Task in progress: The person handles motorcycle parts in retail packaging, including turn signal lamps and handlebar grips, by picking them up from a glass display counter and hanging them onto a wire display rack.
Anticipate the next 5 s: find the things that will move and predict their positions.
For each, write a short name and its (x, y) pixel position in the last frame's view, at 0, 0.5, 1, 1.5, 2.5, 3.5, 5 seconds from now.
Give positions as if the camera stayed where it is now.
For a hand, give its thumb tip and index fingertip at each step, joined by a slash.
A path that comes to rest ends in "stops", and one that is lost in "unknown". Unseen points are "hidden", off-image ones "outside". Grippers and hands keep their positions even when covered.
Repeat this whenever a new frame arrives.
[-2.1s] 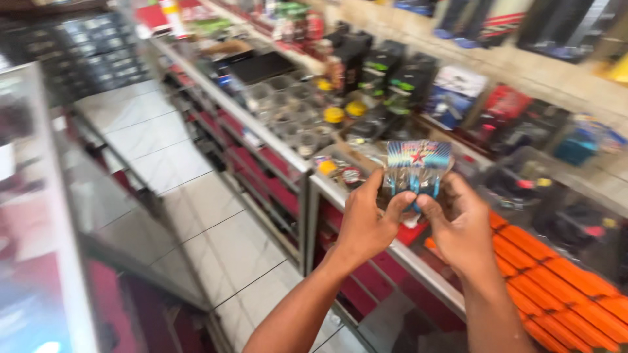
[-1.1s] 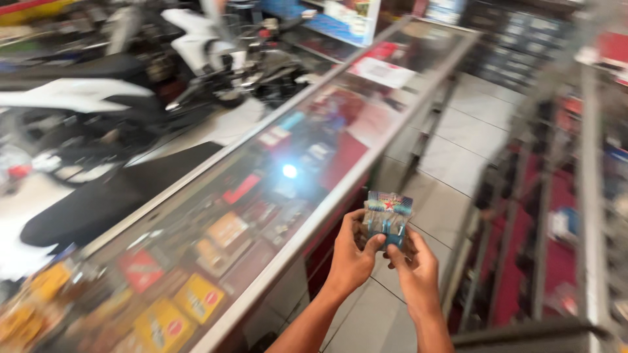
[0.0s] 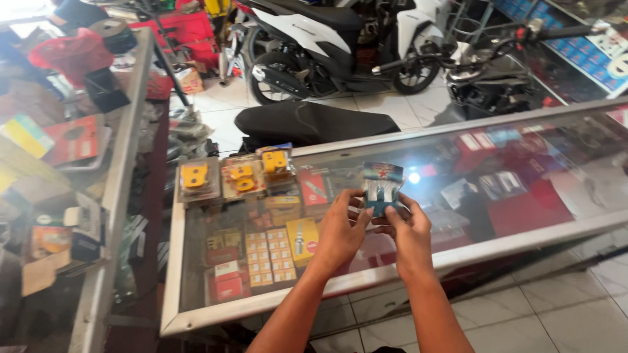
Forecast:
blue parts packet with red star header: (382, 190) (326, 177) (316, 175) (303, 165) (306, 168) (306, 168) hidden
left hand: (370, 212)/(361, 196) (318, 190)/(309, 180) (310, 186)/(301, 179) (313, 194)/(302, 174) (338, 204)/(326, 175) outside/(563, 339) unknown
right hand: (388, 211)/(392, 196) (327, 202)/(338, 185) (321, 193)/(333, 178) (310, 179)/(323, 169) (334, 185)/(338, 167) outside/(575, 350) unknown

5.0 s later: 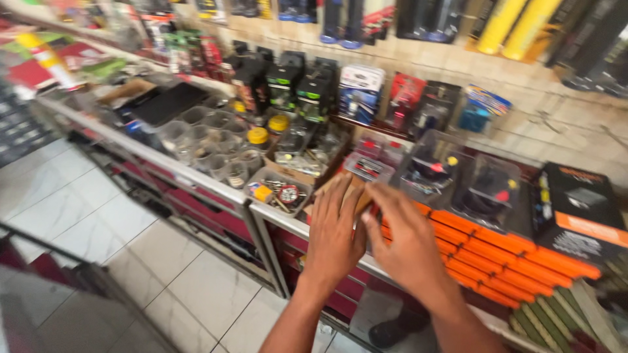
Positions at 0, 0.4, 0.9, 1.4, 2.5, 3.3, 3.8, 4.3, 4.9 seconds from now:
light-blue block packet with blue-yellow Racer header: (479, 111) (479, 111) (479, 111) (472, 123) (462, 124) (470, 114) (482, 110) (493, 118) (430, 176)
left hand: (361, 221)/(358, 187) (424, 185)/(430, 152) (476, 130)/(490, 95) (483, 98)/(480, 99) (484, 96)/(474, 86) (487, 87)/(491, 95) (482, 111)/(473, 111) (483, 133)/(477, 128) (429, 197)/(418, 185)
right hand: (365, 218)/(370, 185) (440, 193)/(446, 159) (491, 163)/(496, 131) (485, 137)/(487, 126) (493, 112)/(486, 109) (502, 86)/(495, 99) (512, 85)/(506, 95) (488, 149)/(510, 127) (434, 206)/(443, 177)

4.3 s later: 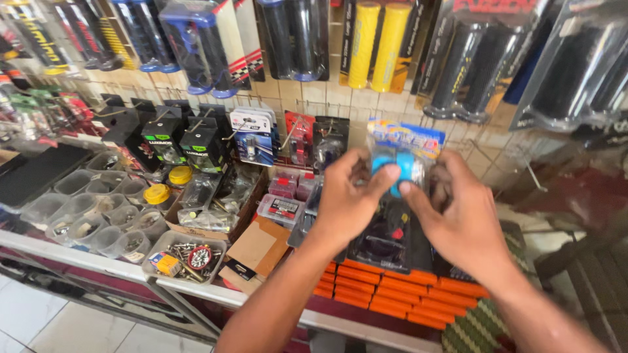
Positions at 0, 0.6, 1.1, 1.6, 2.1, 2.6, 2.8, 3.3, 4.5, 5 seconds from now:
light-blue block packet with blue-yellow Racer header: (402, 159) (353, 238) outside outside outside hidden hidden hidden hidden hidden
left hand: (397, 172)/(390, 163) (357, 269)/(342, 250) outside outside unknown
right hand: (405, 189)/(420, 162) (365, 269)/(367, 233) outside outside outside unknown

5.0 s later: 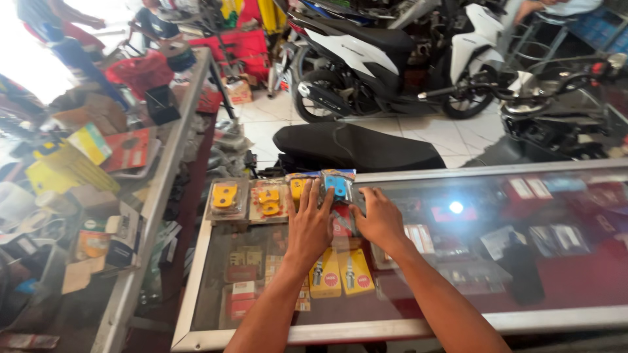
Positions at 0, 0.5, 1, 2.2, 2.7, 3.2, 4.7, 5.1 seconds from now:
left hand: (330, 219)/(331, 188) (388, 283)/(393, 245) outside unknown
right hand: (351, 207)/(362, 190) (396, 273)/(404, 246) outside unknown

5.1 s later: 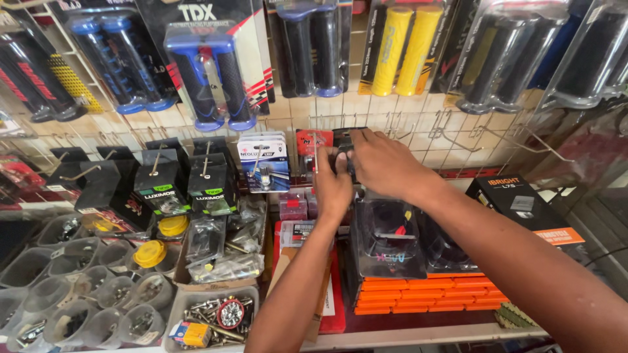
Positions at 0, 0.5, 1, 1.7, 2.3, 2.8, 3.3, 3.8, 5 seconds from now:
grey blister pack with purple-blue part: (343, 153) (350, 154) (357, 166) (334, 203) (312, 293) outside hidden hidden hidden
left hand: (342, 156)/(337, 154) (351, 152)/(348, 149) (351, 158)/(346, 153) (303, 195)/(299, 191) (311, 314)/(301, 302) outside unknown
right hand: (357, 159)/(359, 141) (354, 146)/(360, 126) (376, 152)/(366, 142) (360, 214)/(369, 146) (330, 312)/(329, 248) outside unknown

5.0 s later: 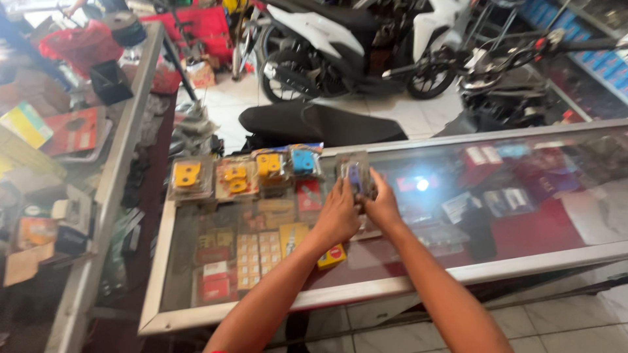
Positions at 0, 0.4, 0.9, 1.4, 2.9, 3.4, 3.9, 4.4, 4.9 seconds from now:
grey blister pack with purple-blue part: (354, 176) (338, 169) (332, 169) (334, 169) (331, 178) (331, 178) (331, 178) hidden hidden
left hand: (357, 213)/(343, 182) (344, 207)/(337, 178) (337, 208)/(329, 178) (336, 209)/(330, 179) (357, 194)/(351, 170) (435, 252)/(438, 221) outside outside unknown
right hand: (357, 200)/(368, 171) (340, 186)/(351, 164) (335, 189)/(343, 173) (334, 194)/(344, 171) (362, 188)/(370, 164) (443, 246)/(460, 225) outside outside unknown

